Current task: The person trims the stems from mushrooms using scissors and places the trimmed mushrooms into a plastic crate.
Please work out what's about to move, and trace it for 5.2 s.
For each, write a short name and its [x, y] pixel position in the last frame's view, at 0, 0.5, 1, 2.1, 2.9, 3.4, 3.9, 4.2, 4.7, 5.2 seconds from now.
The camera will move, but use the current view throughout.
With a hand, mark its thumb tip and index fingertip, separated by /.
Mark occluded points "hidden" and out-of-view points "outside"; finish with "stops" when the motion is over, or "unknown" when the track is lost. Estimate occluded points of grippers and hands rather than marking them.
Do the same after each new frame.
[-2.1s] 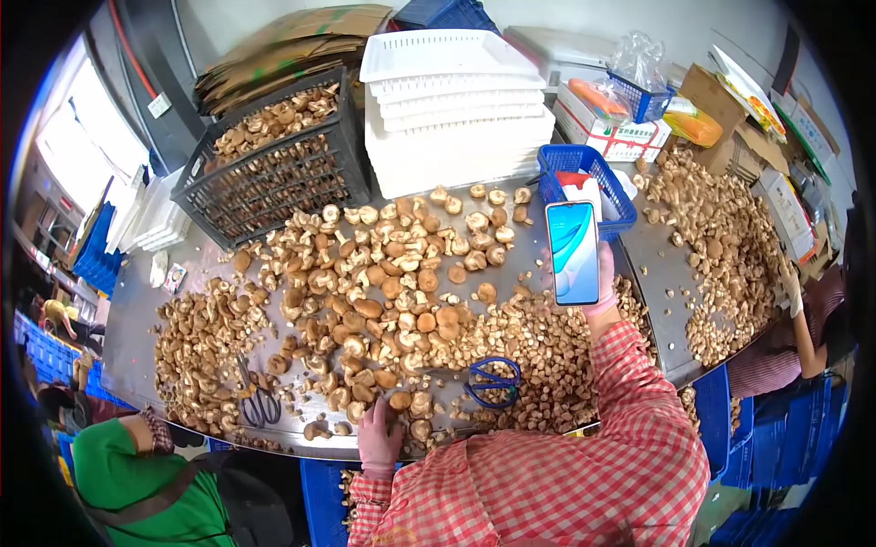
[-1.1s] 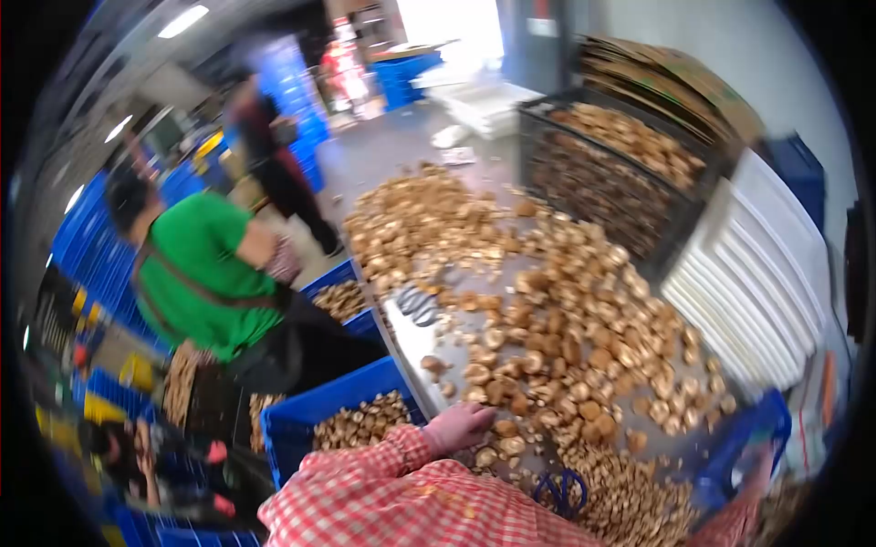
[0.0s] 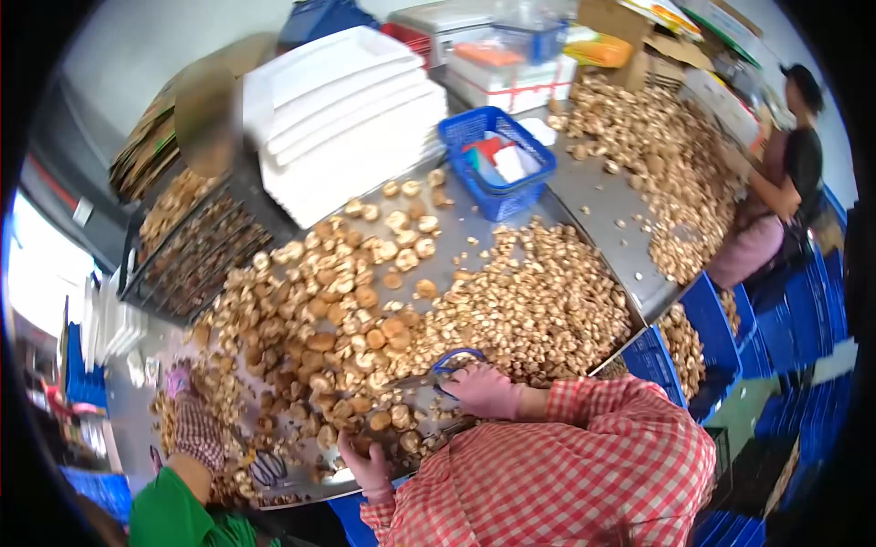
blue-handled scissors: [435, 376] [429, 382] [423, 416] [418, 427] [405, 441] [344, 377] [370, 417] [354, 397] [363, 423] [381, 432]
brown mushroom: hidden hidden hidden hidden hidden hidden hidden hidden [326, 448] [348, 503]
left hand: [371, 445]/[347, 430] [367, 437]/[357, 428] [347, 454]/[335, 428] [318, 479]/[307, 465] [365, 474]/[354, 466] [359, 480]/[337, 465] [315, 460]/[316, 443] [312, 463]/[313, 454] [333, 451]/[316, 436] [364, 509]/[339, 490]
right hand: [457, 401]/[452, 386] [441, 388]/[436, 368] [428, 445]/[408, 409] [419, 453]/[416, 428] [408, 456]/[389, 437] [345, 377]/[337, 369] [369, 435]/[362, 410] [362, 415]/[349, 391] [362, 450]/[368, 436] [387, 457]/[384, 431]

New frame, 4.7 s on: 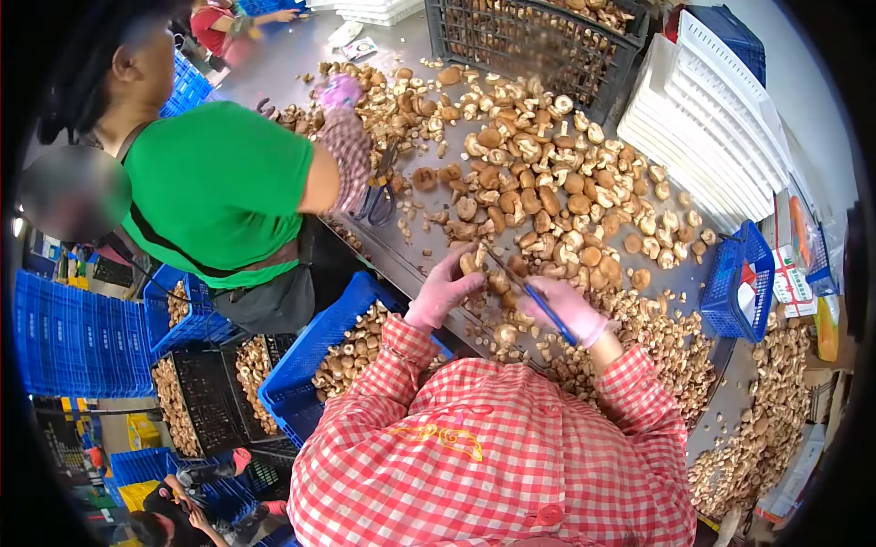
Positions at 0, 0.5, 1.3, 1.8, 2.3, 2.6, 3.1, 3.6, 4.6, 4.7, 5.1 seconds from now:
blue-handled scissors: [527, 290] [518, 309] [517, 302] [511, 302] [500, 320] [506, 329] [540, 343] [552, 324] [561, 330] [573, 334] [578, 341]
brown mushroom: [472, 263] [418, 313] hidden hidden hidden hidden hidden hidden hidden hidden hidden
brown mushroom: hidden [469, 275] [425, 307] hidden hidden hidden hidden hidden hidden hidden hidden
left hand: [480, 274]/[473, 245] [424, 335]/[424, 296] [434, 322]/[436, 293] [449, 301]/[437, 262] [450, 311]/[451, 292] [439, 275]/[439, 260] [466, 279]/[461, 267] [486, 255]/[498, 258] [436, 306]/[424, 297] [419, 320]/[401, 302] [523, 304]/[526, 283]
right hand: [515, 307]/[521, 302] [509, 331]/[524, 313] [508, 329]/[528, 305] [502, 317]/[518, 297] [496, 330]/[497, 320] [498, 345]/[502, 325] [525, 364]/[541, 348] [533, 351]/[552, 321] [543, 346]/[558, 318] [554, 344]/[569, 320] [557, 353]/[576, 327]

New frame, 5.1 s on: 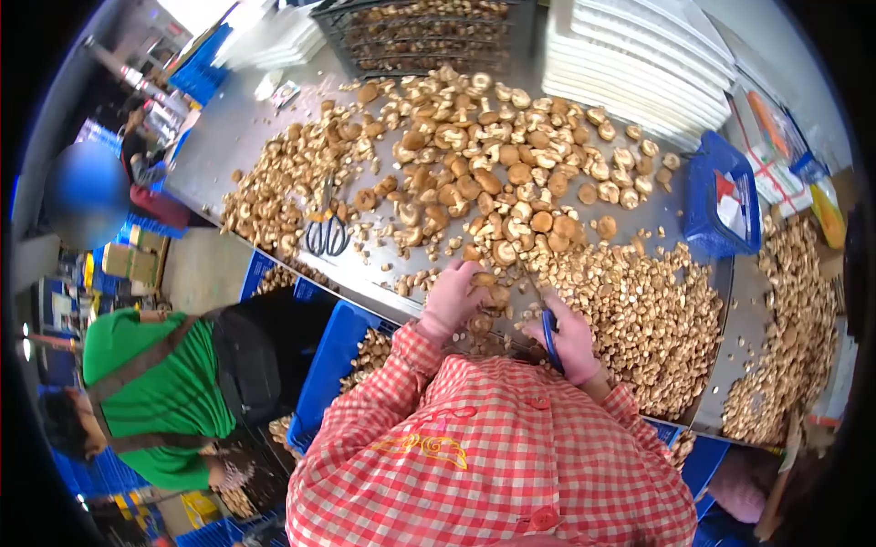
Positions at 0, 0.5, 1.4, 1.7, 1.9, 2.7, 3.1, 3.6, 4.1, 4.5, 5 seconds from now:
blue-handled scissors: [545, 312] [523, 316] [520, 308] [520, 316] [537, 306] [527, 305] [539, 318] [524, 319] [512, 321] [537, 326] [519, 323]
brown mushroom: hidden hidden [475, 276] [475, 280] [437, 283] hidden hidden hidden hidden hidden hidden
brown mushroom: hidden hidden hidden hidden hidden [485, 267] [396, 342] hidden hidden hidden hidden
brown mushroom: hidden hidden hidden hidden hidden hidden [495, 296] [474, 296] [465, 304] [434, 308] [400, 308]
left hand: [483, 291]/[480, 269] [477, 306]/[476, 285] [480, 300]/[470, 252] [480, 302]/[471, 256] [438, 299]/[440, 254] [483, 279]/[489, 260] [391, 346]/[400, 323] [467, 309]/[462, 270] [462, 313]/[479, 300] [400, 291]/[452, 289] [386, 293]/[404, 286]
right hand: [524, 330]/[540, 298] [513, 341]/[523, 312] [507, 336]/[525, 294] [507, 340]/[522, 304] [522, 329]/[539, 304] [514, 327]/[529, 304] [526, 344]/[541, 316] [518, 339]/[528, 307] [501, 346]/[514, 310] [547, 345]/[542, 314] [535, 329]/[525, 311]

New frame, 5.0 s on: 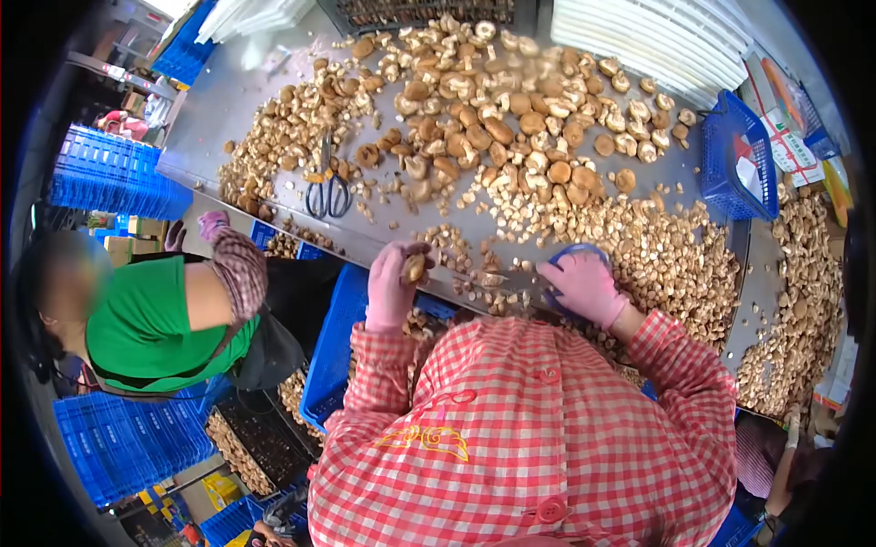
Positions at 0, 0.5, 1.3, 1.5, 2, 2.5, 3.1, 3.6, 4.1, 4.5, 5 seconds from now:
blue-handled scissors: [539, 280] [578, 250] [547, 275] [569, 274] [627, 263] [658, 199] [647, 172] [578, 190] [592, 206] [621, 239] [630, 225]
brown mushroom: hidden hidden hidden hidden hidden hidden hidden [558, 197] [569, 230] [607, 271] hidden
left hand: [398, 253]/[416, 244] outside [453, 287]/[457, 242] [402, 307]/[423, 265] [562, 195]/[574, 164] [429, 187]/[426, 166] [485, 171]/[492, 156] [546, 201]/[553, 186] [557, 215]/[572, 192] [538, 169]/[561, 164] [546, 127]/[548, 96]
right hand: [556, 287]/[546, 267] [560, 278]/[576, 231] [533, 303]/[545, 263] [552, 291]/[562, 265] [610, 272]/[615, 255] [642, 210]/[656, 196] [631, 183]/[645, 168] [563, 214]/[575, 176] [583, 221]/[571, 197] [620, 258]/[596, 233] [608, 242]/[616, 220]

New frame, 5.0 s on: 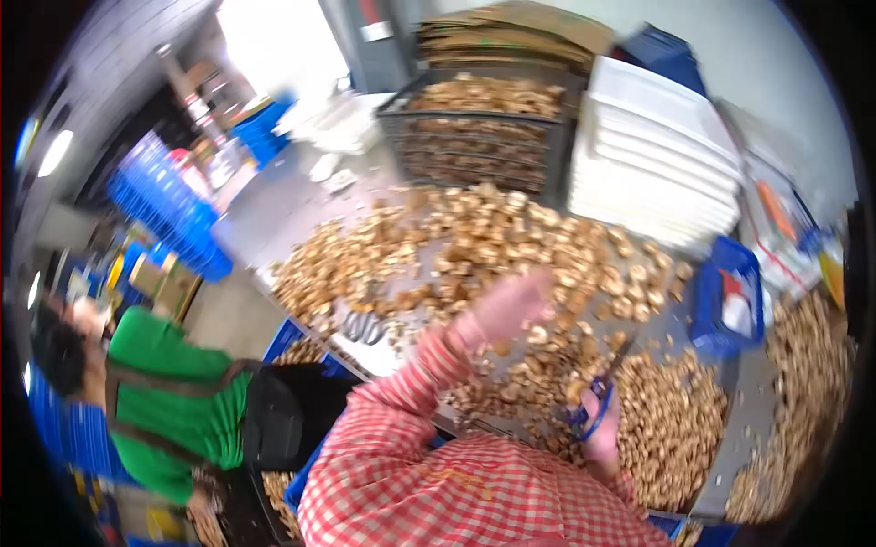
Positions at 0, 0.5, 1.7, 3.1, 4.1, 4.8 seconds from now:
blue-handled scissors: [606, 379] [536, 390] [554, 409] [591, 408] [537, 421] [523, 422]
brown mushroom: hidden hidden hidden [535, 339] [507, 384] hidden
left hand: [542, 303]/[548, 277] [500, 390]/[508, 376] [520, 338]/[525, 338] [524, 332]/[538, 314] [505, 395]/[508, 386] [436, 359]/[429, 345]
right hand: [585, 393]/[596, 375] [524, 406]/[528, 380] [537, 426]/[556, 405] [571, 418]/[593, 399] [531, 433]/[541, 406] [511, 444]/[526, 413]

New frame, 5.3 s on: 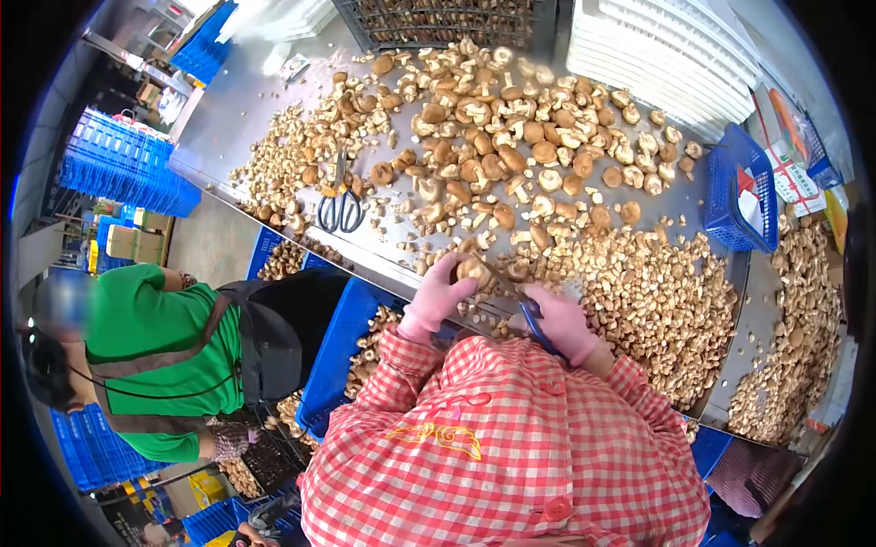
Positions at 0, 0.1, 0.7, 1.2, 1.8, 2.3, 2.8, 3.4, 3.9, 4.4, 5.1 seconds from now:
blue-handled scissors: [523, 301] [526, 301] [542, 289] [569, 288] [549, 299] [558, 293] [554, 286] [556, 293] [557, 288] [567, 299] [600, 299]
brown mushroom: hidden hidden [486, 248] [382, 349] hidden hidden hidden hidden hidden hidden hidden
brown mushroom: hidden hidden hidden hidden hidden hidden [503, 238] [494, 239] [490, 243] [412, 326] hidden
left hand: [471, 279]/[469, 257] [458, 272]/[462, 250] [480, 248]/[483, 243] [392, 330]/[407, 303] [481, 238]/[492, 235] [497, 217]/[507, 206] [505, 251]/[511, 244] [496, 257]/[502, 251] [497, 253]/[502, 249] [408, 323]/[422, 296] [549, 239]/[555, 212]
right hand: [511, 328]/[524, 286] [514, 330]/[526, 292] [529, 319]/[548, 279] [551, 316]/[571, 281] [535, 320]/[548, 293] [544, 317]/[563, 303] [539, 315]/[561, 267] [537, 319]/[557, 278] [545, 315]/[563, 274] [551, 320]/[570, 286] [580, 315]/[603, 292]

